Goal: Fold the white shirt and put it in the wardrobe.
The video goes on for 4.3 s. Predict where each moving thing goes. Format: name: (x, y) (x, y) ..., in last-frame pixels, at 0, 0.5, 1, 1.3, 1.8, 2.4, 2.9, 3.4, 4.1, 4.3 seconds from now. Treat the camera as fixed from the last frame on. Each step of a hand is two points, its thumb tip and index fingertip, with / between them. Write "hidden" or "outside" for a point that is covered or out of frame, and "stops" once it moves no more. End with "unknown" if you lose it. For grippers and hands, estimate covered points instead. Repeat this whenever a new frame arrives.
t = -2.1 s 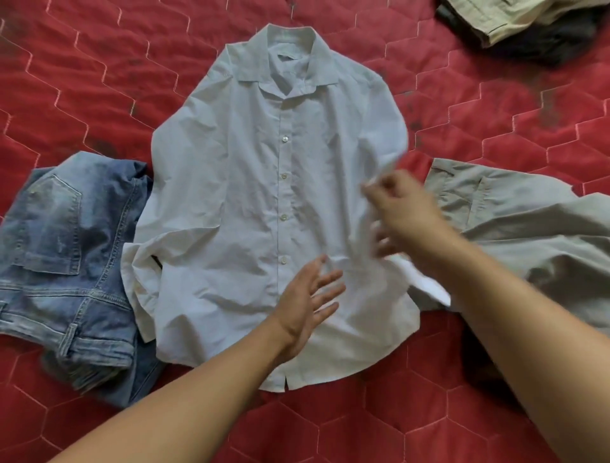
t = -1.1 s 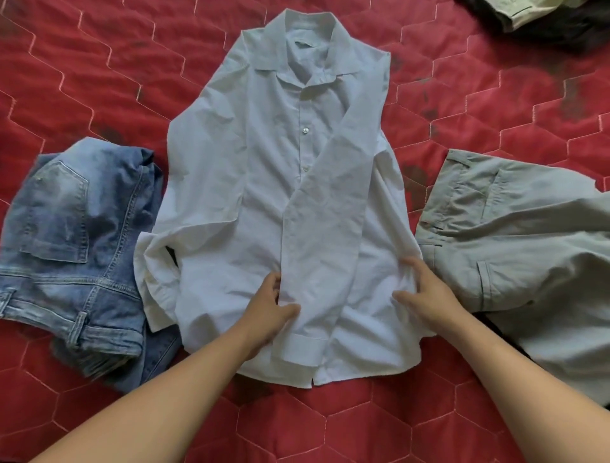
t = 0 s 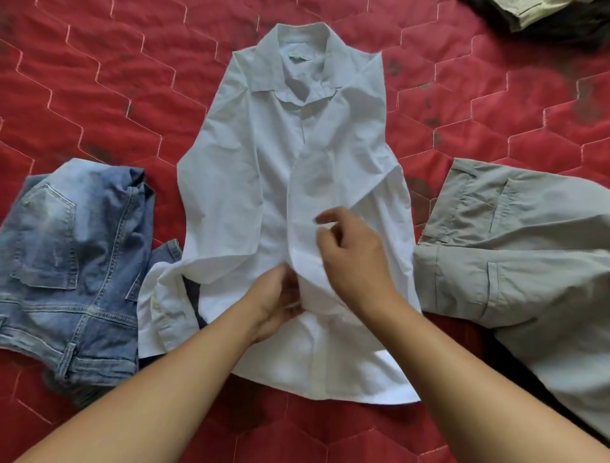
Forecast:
white shirt: (300, 210) (299, 214) (297, 221) (304, 223) (302, 243) (310, 220) (312, 207) (310, 209) (312, 219) (311, 220)
left hand: (303, 270)/(318, 270) (259, 302)/(263, 277) (273, 317)/(249, 280) (263, 339)/(252, 288) (231, 281)/(242, 253) (290, 156)/(281, 122) (291, 120)/(288, 92) (283, 217)/(272, 190) (319, 315)/(318, 289) (314, 338)/(337, 299)
right hand: (325, 230)/(317, 217) (288, 343)/(285, 315) (330, 343)/(328, 321) (392, 346)/(396, 310) (376, 263)/(377, 241) (364, 145)/(377, 119) (360, 120)/(373, 89) (388, 228)/(393, 200) (349, 240)/(347, 229) (365, 244)/(359, 227)

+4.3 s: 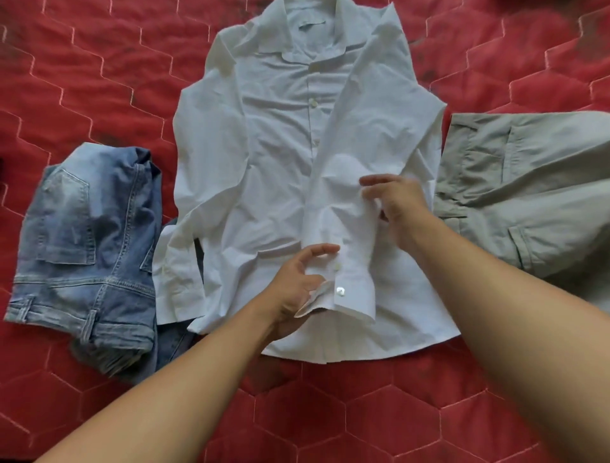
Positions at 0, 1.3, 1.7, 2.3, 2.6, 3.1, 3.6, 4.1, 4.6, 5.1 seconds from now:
white shirt: (310, 177) (293, 175) (313, 176) (315, 176) (316, 179) (317, 177) (313, 168) (307, 118) (315, 116) (301, 195)
left hand: (322, 292)/(341, 252) (233, 216)/(239, 207) (250, 262)/(249, 232) (205, 317)/(221, 270) (247, 363)/(279, 314) (265, 335)/(282, 327) (294, 311)/(298, 291) (255, 152)/(281, 133) (256, 213)/(273, 185) (235, 300)/(246, 290)
right hand: (366, 198)/(359, 182) (270, 218)/(273, 216) (323, 290)/(315, 279) (398, 286)/(404, 273) (402, 350)/(386, 301) (394, 338)/(379, 326) (393, 319)/(379, 305) (378, 141)/(373, 133) (370, 216)/(365, 185) (371, 308)/(355, 293)

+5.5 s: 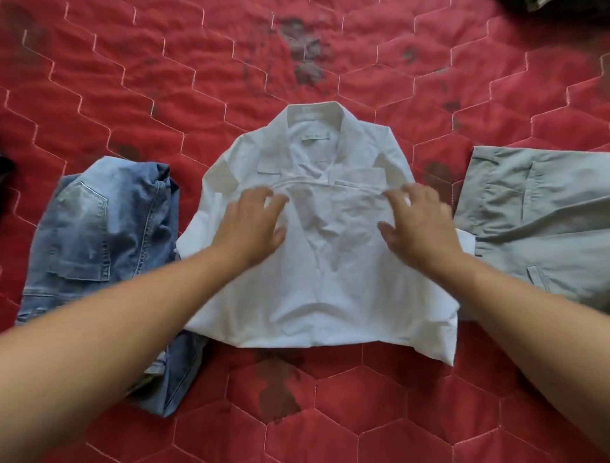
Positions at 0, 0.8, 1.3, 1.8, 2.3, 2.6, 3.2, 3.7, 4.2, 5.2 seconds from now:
white shirt: (319, 239) (317, 236) (318, 210) (317, 203) (318, 205) (318, 204) (319, 206) (349, 205) (395, 204) (370, 214)
left hand: (282, 231)/(280, 201) (284, 195)/(278, 169) (269, 132)/(268, 131) (287, 242)/(288, 209) (269, 281)/(272, 245) (258, 291)/(263, 247) (213, 241)/(193, 230) (268, 209)/(265, 196) (399, 267)/(397, 233) (274, 279)/(294, 266)
right hand: (384, 227)/(392, 200) (346, 199)/(358, 164) (367, 121)/(367, 118) (339, 232)/(344, 199) (359, 262)/(362, 225) (385, 270)/(386, 234) (317, 276)/(315, 238) (345, 262)/(350, 238) (432, 250)/(453, 212) (413, 308)/(407, 297)

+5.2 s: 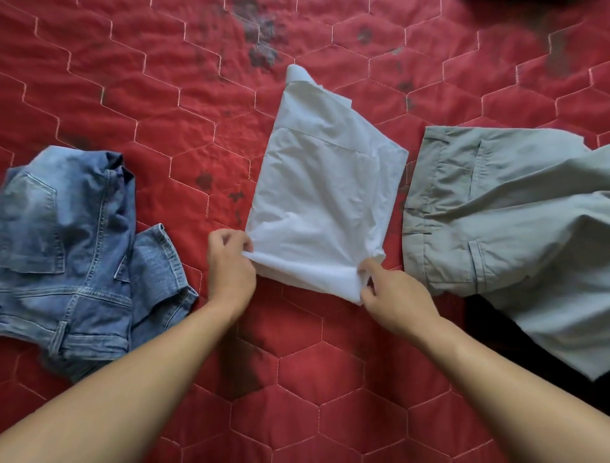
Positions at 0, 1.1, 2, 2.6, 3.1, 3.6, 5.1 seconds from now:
white shirt: (324, 196) (251, 189) (256, 177) (252, 176) (251, 173) (248, 173) (265, 155)
left hand: (233, 263)/(252, 249) (182, 198)/(178, 183) (248, 238)/(239, 202) (207, 173)/(185, 139) (231, 216)/(217, 178) (191, 212)/(189, 191) (210, 143)/(220, 100)
right hand: (367, 285)/(363, 274) (302, 136)/(334, 123) (262, 152)/(266, 115) (245, 154)/(244, 117) (266, 147)/(277, 106) (249, 198)/(255, 154) (316, 140)/(336, 169)

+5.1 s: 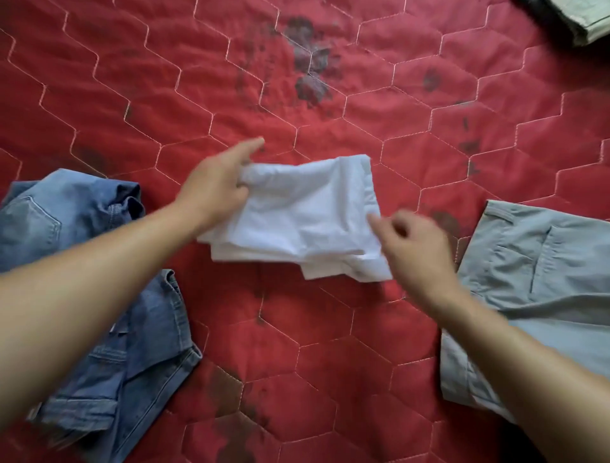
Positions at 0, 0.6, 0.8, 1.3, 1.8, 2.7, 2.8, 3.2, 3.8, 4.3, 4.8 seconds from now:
white shirt: (300, 215) (292, 215) (296, 228) (300, 231) (299, 232) (294, 289) (285, 317) hidden hidden hidden hidden
left hand: (239, 188)/(258, 140) (230, 218)/(230, 184) (238, 258)/(241, 225) (301, 238)/(291, 194) (274, 247)/(255, 198) (232, 247)/(245, 233) (208, 286)/(231, 248) unknown
right hand: (365, 214)/(382, 246) (351, 224)/(331, 181) (369, 254)/(346, 205) (308, 234)/(320, 190) (324, 239)/(349, 192) (369, 264)/(347, 255) (386, 300)/(355, 262) unknown

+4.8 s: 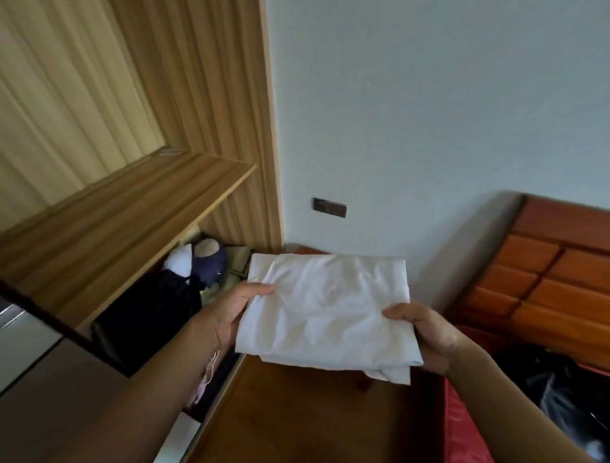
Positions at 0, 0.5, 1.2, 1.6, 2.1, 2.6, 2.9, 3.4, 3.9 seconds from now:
white shirt: (329, 312) (221, 250) (163, 233) (122, 227) (82, 238) (41, 238) (23, 236) (29, 239) (29, 239)
left hand: (277, 294)/(287, 289) (178, 254)/(183, 254) (127, 249)/(132, 249) (82, 235)/(86, 246) (109, 271)/(92, 275) (50, 272)/(38, 273) (39, 271)/(21, 272) (47, 268)/(16, 273) (105, 265)/(88, 276)
right hand: (383, 313)/(366, 299) (260, 236)/(248, 226) (190, 216)/(178, 212) (149, 210)/(141, 210) (132, 236)/(116, 230) (105, 238)/(74, 234) (82, 234)/(49, 231) (91, 233)/(71, 225) (128, 218)/(119, 217)

